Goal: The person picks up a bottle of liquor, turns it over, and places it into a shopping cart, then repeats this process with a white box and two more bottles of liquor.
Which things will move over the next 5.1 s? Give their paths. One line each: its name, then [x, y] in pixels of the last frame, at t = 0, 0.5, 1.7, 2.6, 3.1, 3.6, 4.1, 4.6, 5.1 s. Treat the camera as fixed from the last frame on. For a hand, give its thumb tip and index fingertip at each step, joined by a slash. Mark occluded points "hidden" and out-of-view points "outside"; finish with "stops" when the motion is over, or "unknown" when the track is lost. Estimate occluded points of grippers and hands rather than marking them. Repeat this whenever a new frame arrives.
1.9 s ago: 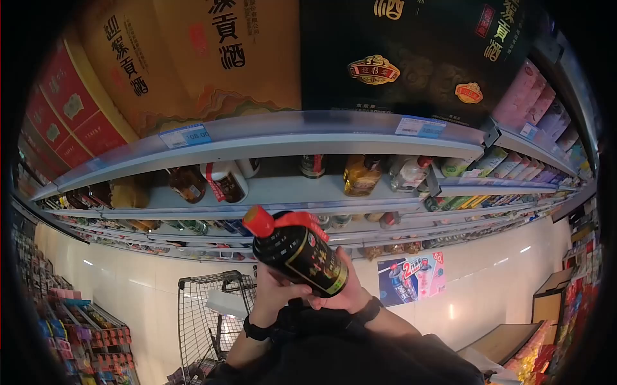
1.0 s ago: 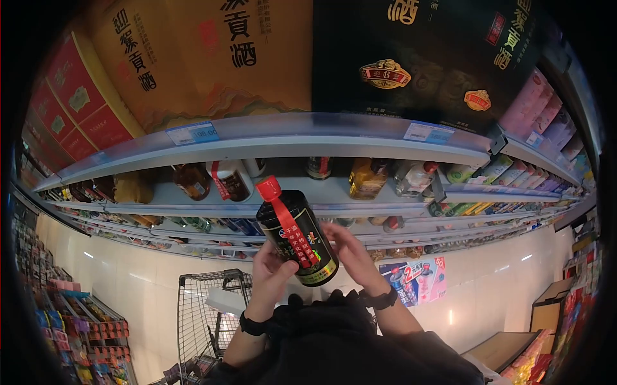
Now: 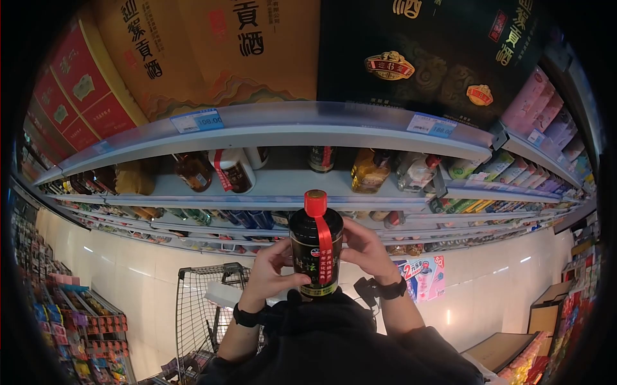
black liquor bottle with red cap and ribbon: [316, 247] [317, 247] [312, 225] [323, 172] [324, 170] [323, 170] [322, 172] [325, 175] [329, 172]
left hand: [310, 282]/[307, 239] [291, 250]/[288, 228] [295, 248]/[288, 195] [321, 198]/[311, 161] [321, 194]/[311, 165] [322, 190]/[311, 161] [323, 191]/[311, 164] [326, 189]/[315, 154] [270, 237]/[263, 214]
right hand: [337, 253]/[331, 217] [339, 230]/[322, 230] [328, 234]/[324, 204] [347, 180]/[343, 159] [345, 176]/[344, 156] [340, 174]/[345, 152] [342, 176]/[349, 157] [341, 178]/[347, 160] [327, 263]/[328, 230]

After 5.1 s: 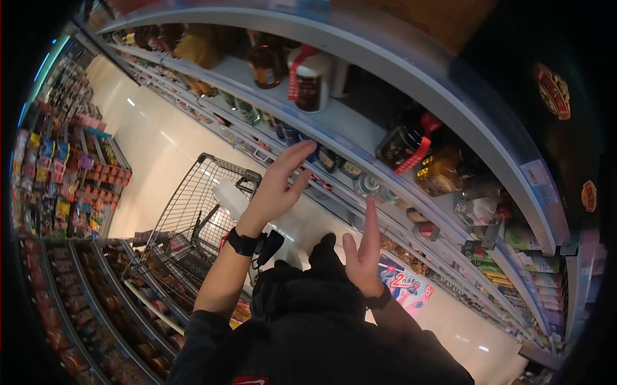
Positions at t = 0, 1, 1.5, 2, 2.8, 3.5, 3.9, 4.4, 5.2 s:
dark blue liquor bottle with red cap and ribbon: [227, 243] [227, 243] [228, 246] [219, 243] [210, 264] [313, 291] [333, 251] [306, 216] [315, 185]
left hand: [307, 172]/[315, 145] [195, 276]/[190, 273] [221, 253]/[211, 248] [213, 252]/[204, 245] [205, 283]/[185, 270] [312, 304]/[314, 274] [327, 272]/[341, 231] [265, 209]/[316, 196] [297, 190]/[307, 158]
right hand: [347, 235]/[371, 203] [202, 241]/[207, 241] [215, 236]/[229, 242] [205, 232]/[212, 236] [193, 260]/[199, 254] [319, 300]/[341, 259] [376, 264]/[332, 264] [339, 225]/[284, 219] [321, 220]/[332, 193]

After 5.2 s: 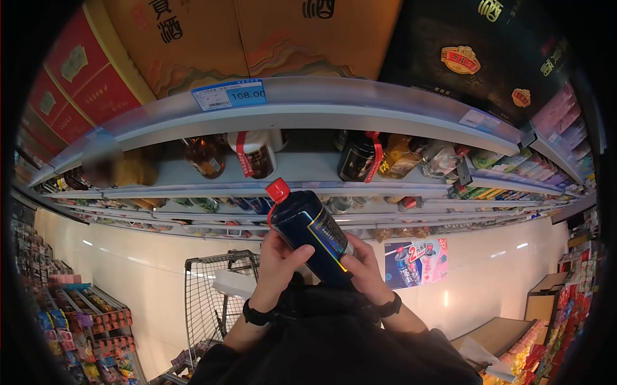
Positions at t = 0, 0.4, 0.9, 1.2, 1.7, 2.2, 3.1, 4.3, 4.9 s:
dark blue liquor bottle with red cap and ribbon: [313, 234] [326, 244] [355, 240] [332, 221] [307, 233] [324, 227] [305, 215] [317, 181] [308, 157]
left hand: [310, 249]/[299, 219] [325, 275]/[304, 219] [343, 270]/[306, 222] [331, 246]/[315, 215] [304, 240]/[298, 217] [313, 243]/[294, 202] [320, 255]/[300, 204] [307, 207]/[301, 154] [303, 176]/[282, 144]
right hand: [342, 257]/[333, 232] [365, 231]/[318, 253] [404, 254]/[348, 230] [358, 264]/[360, 214] [352, 224]/[312, 232] [369, 237]/[319, 237] [322, 262]/[328, 205] [321, 195]/[334, 152] [309, 178]/[331, 141]

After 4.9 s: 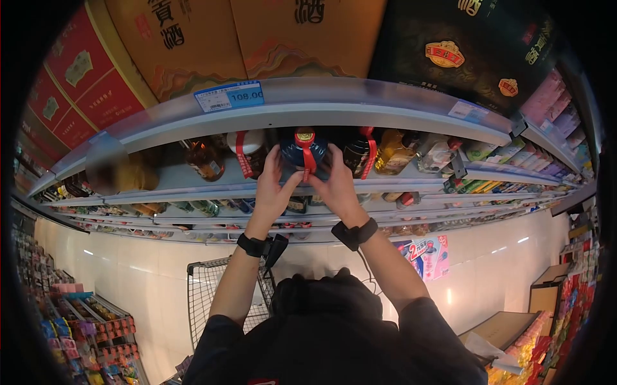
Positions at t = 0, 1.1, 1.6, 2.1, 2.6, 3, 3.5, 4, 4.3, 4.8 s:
left hand: [301, 174]/[279, 144] [305, 178]/[282, 156] [313, 280]/[304, 266] [363, 334]/[348, 325] outside outside outside [315, 354]/[299, 350] [310, 325]/[293, 317] [249, 311]/[251, 315]
right hand: [306, 176]/[326, 140] [311, 193]/[329, 154] [338, 288]/[329, 275] [365, 334]/[351, 325] outside/[346, 380] outside outside/[298, 376] [366, 263]/[388, 217] [408, 215]/[436, 184] [336, 247]/[378, 221]

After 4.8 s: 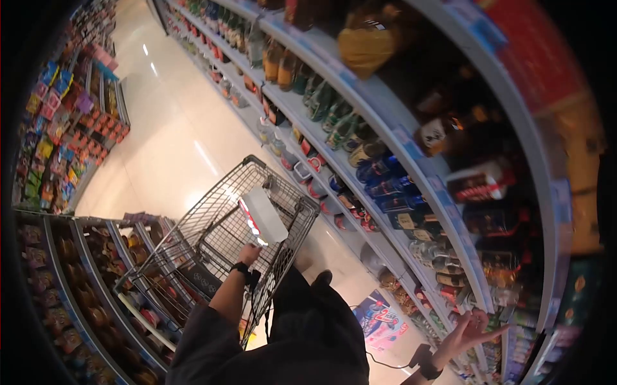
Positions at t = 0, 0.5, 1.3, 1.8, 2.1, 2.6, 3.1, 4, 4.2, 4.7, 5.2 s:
flattened white and red cardboard box: [263, 217] [262, 214] [265, 215] [248, 227] [235, 231] [271, 268] [395, 367] outside outside outside outside
pen with black cap: hidden hidden hidden [267, 197] [270, 203] [328, 216] [494, 355] outside outside outside outside
left hand: [261, 247]/[256, 251] [264, 225]/[256, 229] [266, 223]/[254, 232] [249, 235]/[249, 235] [232, 244]/[234, 245] [258, 283]/[256, 285] outside/[387, 380] outside outside outside outside
right hand: [474, 313]/[507, 322] [347, 278]/[381, 256] [312, 262]/[309, 256] [267, 204]/[274, 199] [269, 206]/[273, 204] [331, 220]/[325, 214] [485, 363]/[492, 351] outside outside outside outside

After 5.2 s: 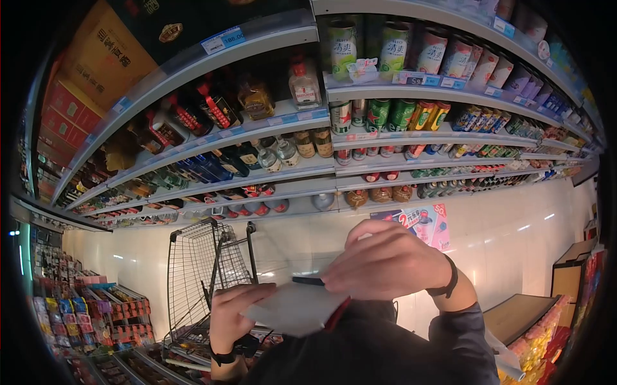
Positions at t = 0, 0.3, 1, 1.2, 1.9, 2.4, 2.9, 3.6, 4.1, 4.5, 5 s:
flattened white and red cardboard box: [297, 308] [319, 280] [278, 272] [249, 274] [210, 270] [238, 218] [282, 184] [227, 175] [219, 170] [239, 164] [253, 162]
pen with black cap: [320, 282] [337, 234] [263, 226] [232, 222] [190, 222] [215, 173] [264, 143] [225, 140] [220, 135] [242, 134] hidden
left hand: [267, 302]/[269, 289] [297, 296]/[292, 281] [276, 300]/[275, 290] [251, 303]/[252, 291] [208, 298]/[210, 286] [243, 251]/[241, 241] [284, 214]/[281, 208] [221, 195]/[223, 193] [210, 187]/[213, 183] [228, 184]/[231, 178] [240, 185]/[241, 178]
right hand: [352, 298]/[339, 286] [354, 272]/[321, 203] [277, 253]/[263, 231] [243, 252]/[237, 234] [233, 245]/[215, 242] [264, 247]/[259, 238] [312, 207]/[306, 203] [237, 197]/[236, 195] [215, 191]/[221, 186] [241, 187]/[244, 178] [252, 189]/[256, 176]

